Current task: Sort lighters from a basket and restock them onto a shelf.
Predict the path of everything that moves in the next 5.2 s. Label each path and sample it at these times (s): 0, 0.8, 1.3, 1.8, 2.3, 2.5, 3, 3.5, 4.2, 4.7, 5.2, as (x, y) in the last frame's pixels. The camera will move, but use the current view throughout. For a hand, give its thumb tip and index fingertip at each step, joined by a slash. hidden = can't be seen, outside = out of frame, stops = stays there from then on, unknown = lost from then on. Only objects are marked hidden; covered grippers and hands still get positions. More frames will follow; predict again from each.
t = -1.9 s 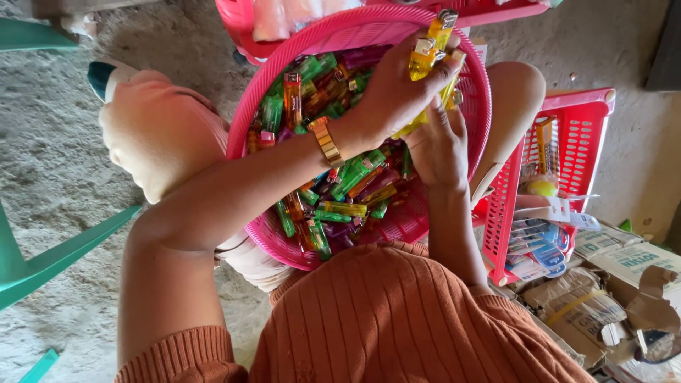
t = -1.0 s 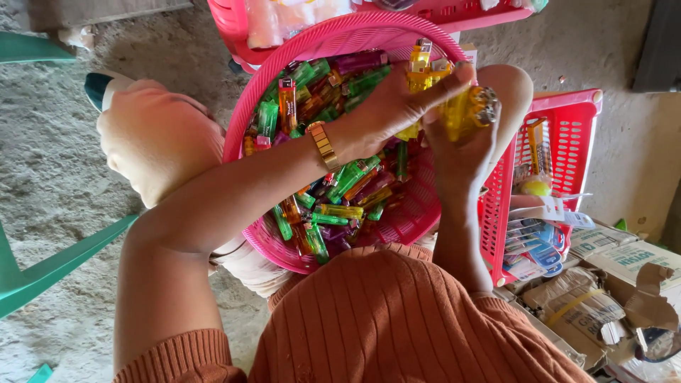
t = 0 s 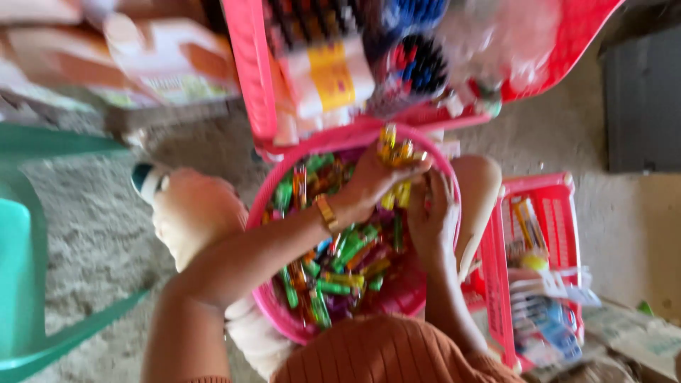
bunch of yellow lighters: (398, 160) (386, 160) (323, 166) (321, 167) (324, 194) stops
purple lighter: hidden hidden hidden hidden hidden hidden (369, 211) (384, 170) outside outside outside
purple lighter: hidden hidden hidden hidden hidden hidden hidden (355, 107) (420, 55) (374, 53) (350, 43)
purple lighter: hidden hidden hidden hidden (412, 141) (408, 147) (380, 138) (339, 116) (411, 20) (349, 19) outside
purple lighter: hidden hidden hidden hidden hidden hidden hidden hidden (379, 28) (316, 33) (251, 5)
left hand: (425, 166)/(420, 147) (382, 183)/(383, 149) (357, 175)/(359, 162) (382, 167)/(372, 156) (421, 155)/(411, 167) (412, 162)/(401, 166) (394, 154)/(387, 154) (374, 127)/(376, 128) (446, 61)/outside (390, 53)/(375, 18) (349, 6)/outside
right hand: (423, 176)/(427, 166) (392, 198)/(402, 175) (381, 201)/(393, 177) (389, 205)/(397, 189) (414, 189)/(416, 178) (381, 210)/(397, 179) (364, 229)/(365, 201) (385, 161)/(387, 125) unknown

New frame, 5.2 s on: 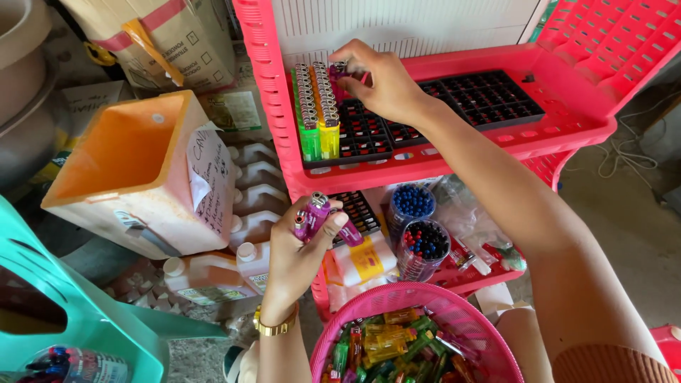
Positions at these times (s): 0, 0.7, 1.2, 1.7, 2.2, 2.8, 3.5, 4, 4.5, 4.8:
purple lighter: (338, 81) (316, 76) stops
purple lighter: (347, 229) (318, 213) (334, 78) hidden hidden hidden hidden hidden (322, 83) (322, 83)
purple lighter: (316, 214) (274, 230) (335, 212) hidden hidden (361, 196) (354, 108) (332, 75) (323, 88) (336, 125)
purple lighter: (302, 226) (271, 252) (325, 225) hidden hidden (364, 217) (311, 218) (306, 221) (306, 222) (300, 220)
left hand: (341, 216)/(335, 207) (304, 222)/(298, 209) (345, 221)/(338, 204) (360, 232)/(373, 204) (360, 225)/(366, 201) (354, 217)/(341, 197) (322, 200)/(313, 188) (317, 200)/(313, 192) (322, 202)/(315, 196) (316, 202)/(311, 195)
right hand: (340, 82)/(335, 59) (331, 226)/(313, 201) (338, 76)/(335, 45) (330, 86)/(328, 81) unknown

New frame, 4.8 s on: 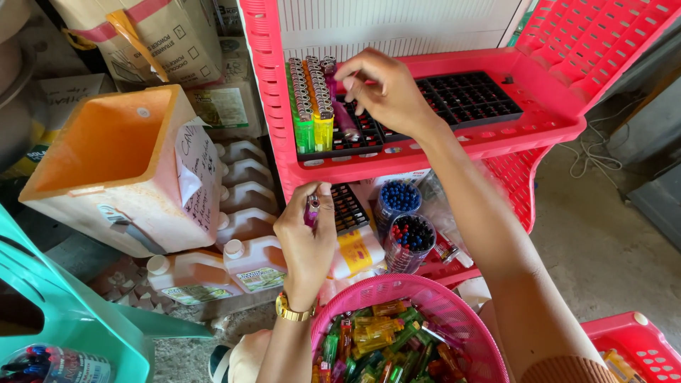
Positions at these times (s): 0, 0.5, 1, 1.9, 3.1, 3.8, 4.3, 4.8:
purple lighter: (345, 119) (358, 125) (349, 115) (330, 90) (308, 96) hidden hidden hidden
purple lighter: (312, 210) (304, 209) (298, 210) (300, 213) (335, 237) (340, 89) (338, 91) (334, 88)
left hand: (327, 191)/(322, 185) (319, 192)/(314, 184) (312, 189)/(309, 184) (316, 195)/(311, 188) (328, 236)/(333, 165) (358, 206)/(353, 176) stops
right hand: (349, 80)/(341, 74) (376, 123)/(341, 129) (353, 129)/(343, 111) (336, 88)/(329, 69) (350, 223)/(323, 202) (345, 89)/(345, 70) (342, 89)/(340, 72) (348, 75)/(334, 61)

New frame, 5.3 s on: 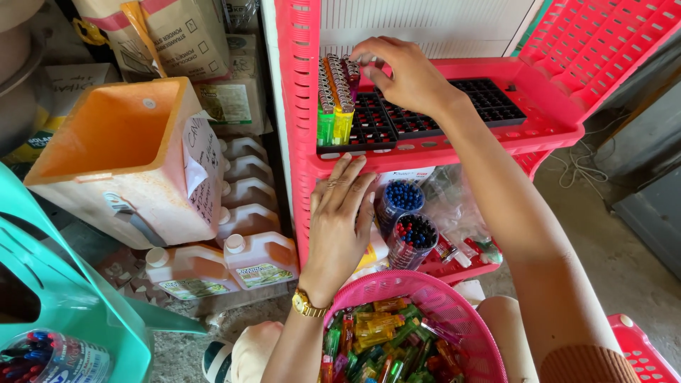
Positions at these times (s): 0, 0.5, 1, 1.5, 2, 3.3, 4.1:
purple lighter: (353, 77) (357, 78) (362, 74) (379, 55) (358, 71) hidden hidden
left hand: (370, 198)/(372, 174) (371, 201)/(375, 176) (376, 202)/(381, 178) (374, 202)/(379, 181) (374, 200)/(378, 182) (389, 275)/(394, 263) (380, 351)/(382, 341)
right hand: (373, 73)/(355, 55) (345, 58)/(357, 63) (350, 61)/(367, 59) (385, 35)/(392, 33) (361, 61)/(352, 54) (458, 287)/(452, 280) (408, 328)/(418, 316)

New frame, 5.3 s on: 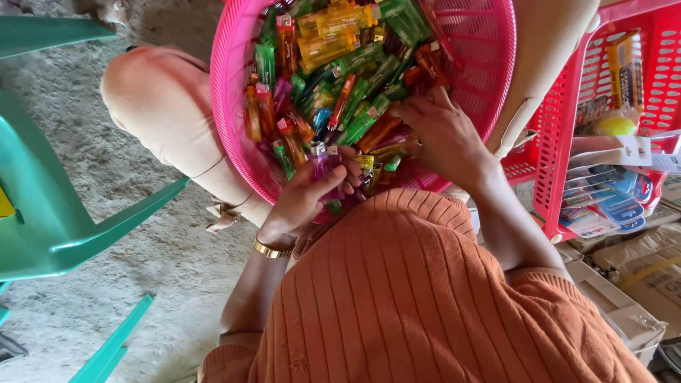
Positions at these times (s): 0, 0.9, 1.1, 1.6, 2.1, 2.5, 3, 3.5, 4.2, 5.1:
bunch of purple lighters: (328, 172) (270, 135) (279, 148) (285, 150) (282, 144) (308, 139) (280, 103) hidden hidden hidden
purple lighter: hidden hidden hidden hidden hidden (363, 115) (328, 82) hidden hidden hidden
left hand: (338, 167)/(347, 152) (301, 132)/(302, 137) (310, 147)/(311, 144) (307, 157)/(305, 122) (316, 149)/(305, 130) (338, 132)/(337, 114) (330, 102)/(310, 81) unknown
right hand: (402, 145)/(393, 109) (361, 176)/(354, 169) (369, 150)/(365, 148) (349, 173)/(352, 155) (379, 139)/(369, 122) (378, 126)/(385, 110) (335, 119)/(343, 71) unknown

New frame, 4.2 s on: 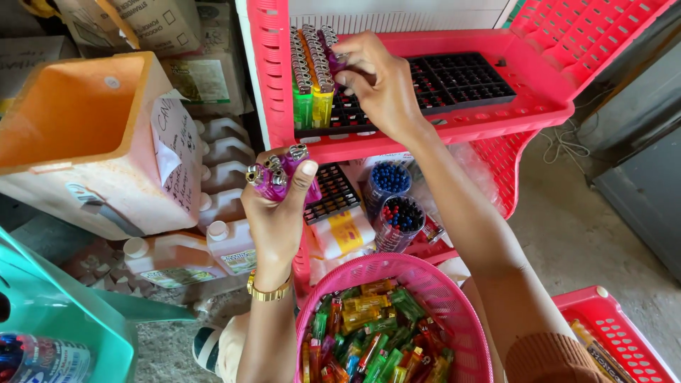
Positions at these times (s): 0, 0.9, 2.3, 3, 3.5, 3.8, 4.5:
bunch of purple lighters: (282, 178) (299, 181) (279, 175) (313, 195) (280, 175) (271, 175) (287, 167)
purple lighter: hidden (329, 171) (339, 66) (334, 65) (334, 65) (334, 65) hidden
purple lighter: hidden hidden hidden (343, 175) (366, 90) (349, 75) (337, 84)
left hand: (310, 166)/(299, 159) (334, 173)/(310, 151) (313, 172)/(313, 158) (347, 198)/(353, 193) (308, 164)/(309, 170) (291, 165)/(287, 143) (300, 165)/(301, 147)
right hand: (341, 75)/(340, 48) (339, 170)/(324, 145) (345, 70)/(333, 35) (347, 192)/(327, 157) (381, 82)/(380, 57) (359, 69)/(363, 48) (341, 71)/(334, 50)

